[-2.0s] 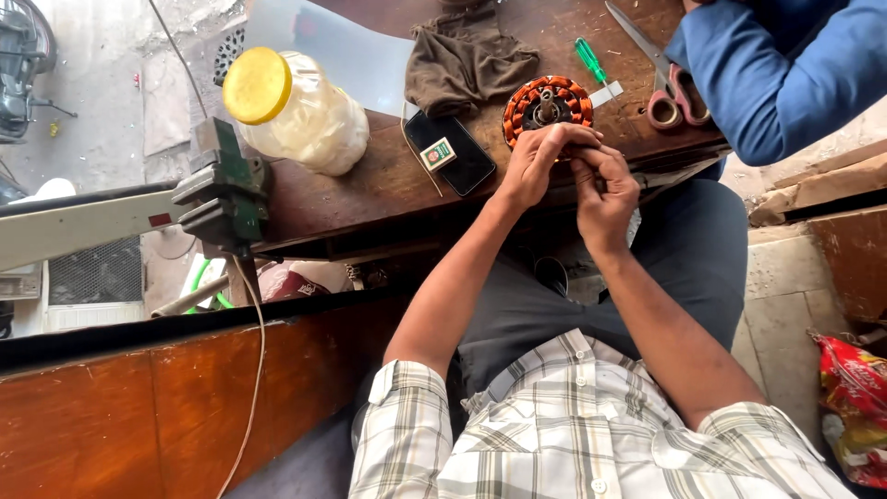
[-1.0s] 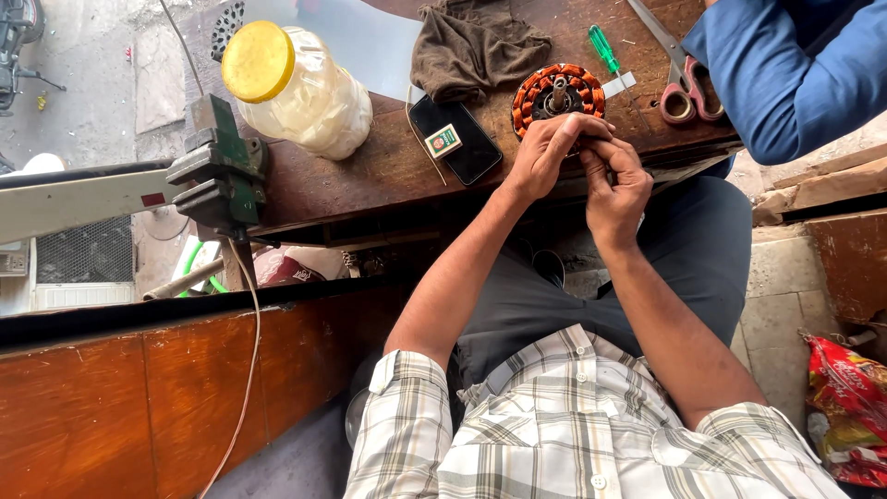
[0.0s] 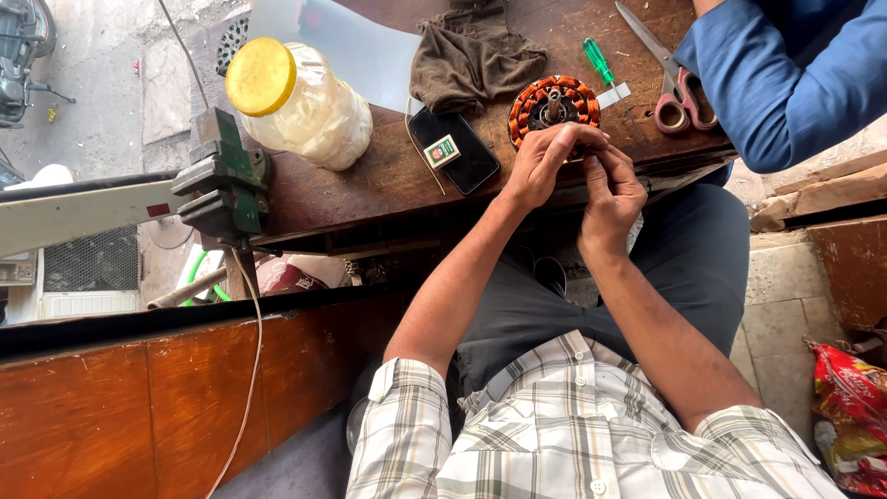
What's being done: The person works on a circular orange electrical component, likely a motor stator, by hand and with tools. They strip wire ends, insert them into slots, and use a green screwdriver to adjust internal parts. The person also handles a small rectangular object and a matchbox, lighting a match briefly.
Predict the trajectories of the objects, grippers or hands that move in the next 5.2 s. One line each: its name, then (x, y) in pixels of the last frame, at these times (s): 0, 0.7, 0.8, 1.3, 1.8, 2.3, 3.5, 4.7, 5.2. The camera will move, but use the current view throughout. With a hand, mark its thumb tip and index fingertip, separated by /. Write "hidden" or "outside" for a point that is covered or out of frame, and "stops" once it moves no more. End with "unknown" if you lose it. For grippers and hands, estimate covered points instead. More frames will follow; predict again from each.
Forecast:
wooden matchstick: hidden hidden hidden (571, 160) (569, 153) (577, 151) hidden (735, 143) hidden
left hand: (568, 128)/(601, 139) (568, 128)/(600, 138) (568, 129)/(600, 139) (567, 128)/(598, 138) (559, 121)/(597, 132) (546, 112)/(597, 129) (540, 112)/(597, 129) (527, 121)/(587, 139) (426, 217)/(474, 203)
right hand: (591, 156)/(590, 142) (587, 159)/(584, 146) (587, 158)/(583, 147) (585, 156)/(582, 147) (586, 155)/(585, 143) (586, 154)/(587, 141) (599, 147)/(595, 135) (733, 134)/(739, 124) unknown

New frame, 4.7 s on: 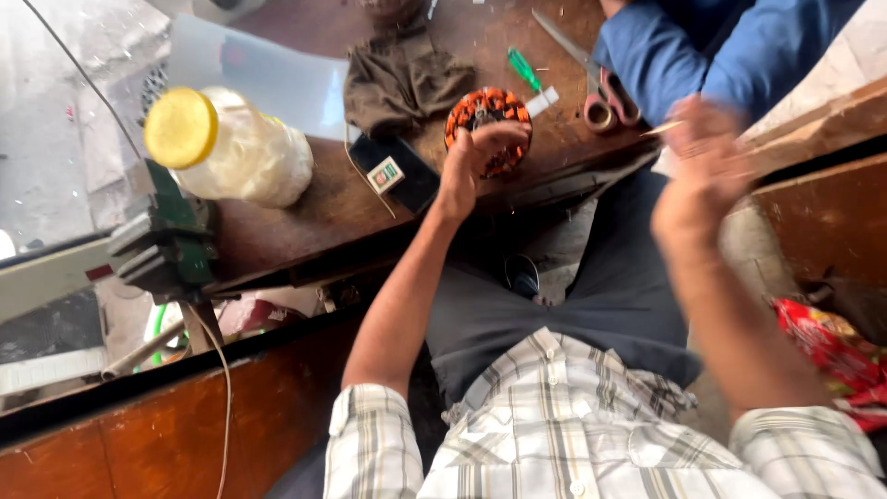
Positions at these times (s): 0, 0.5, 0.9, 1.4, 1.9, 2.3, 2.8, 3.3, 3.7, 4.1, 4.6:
orange copper-wound motor stator: (488, 129) (488, 129) (488, 129) (488, 129) (488, 129) (488, 129) (488, 129) (470, 121) (454, 120) (465, 120) (469, 127)
left hand: (459, 126)/(523, 135) (371, 239)/(419, 214) (398, 252)/(438, 242) (399, 249)/(434, 240) (405, 249)/(438, 241) (407, 247)/(439, 241) (438, 250)/(457, 240) (495, 162)/(489, 146) (467, 211)/(409, 174) (496, 164)/(452, 124) (507, 148)/(491, 129)

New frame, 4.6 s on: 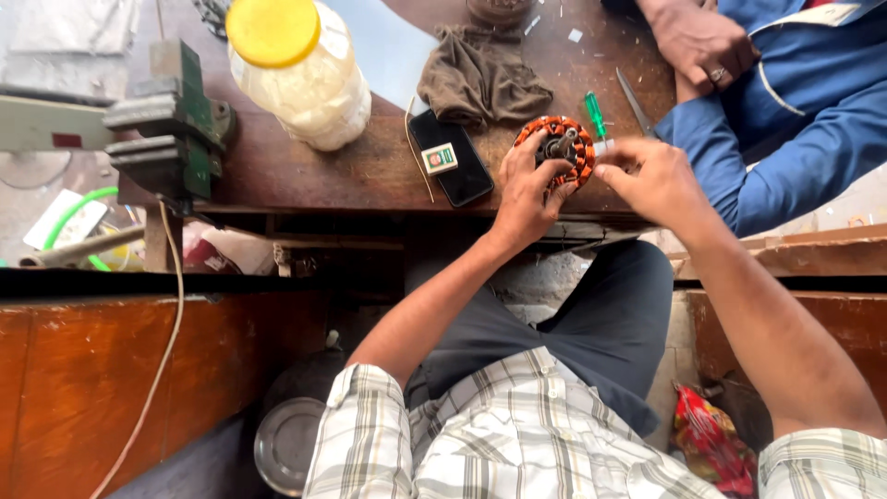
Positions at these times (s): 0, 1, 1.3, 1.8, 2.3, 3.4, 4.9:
orange copper-wound motor stator: (554, 152) (551, 143) (551, 144) (544, 149) (548, 144) (555, 137) (574, 137)
right hand: (595, 170)/(596, 147) (585, 173)/(587, 165) (580, 183)/(583, 182) (570, 176)/(573, 173) (574, 183)/(576, 178) (620, 177)/(624, 141) (555, 179)/(553, 167)

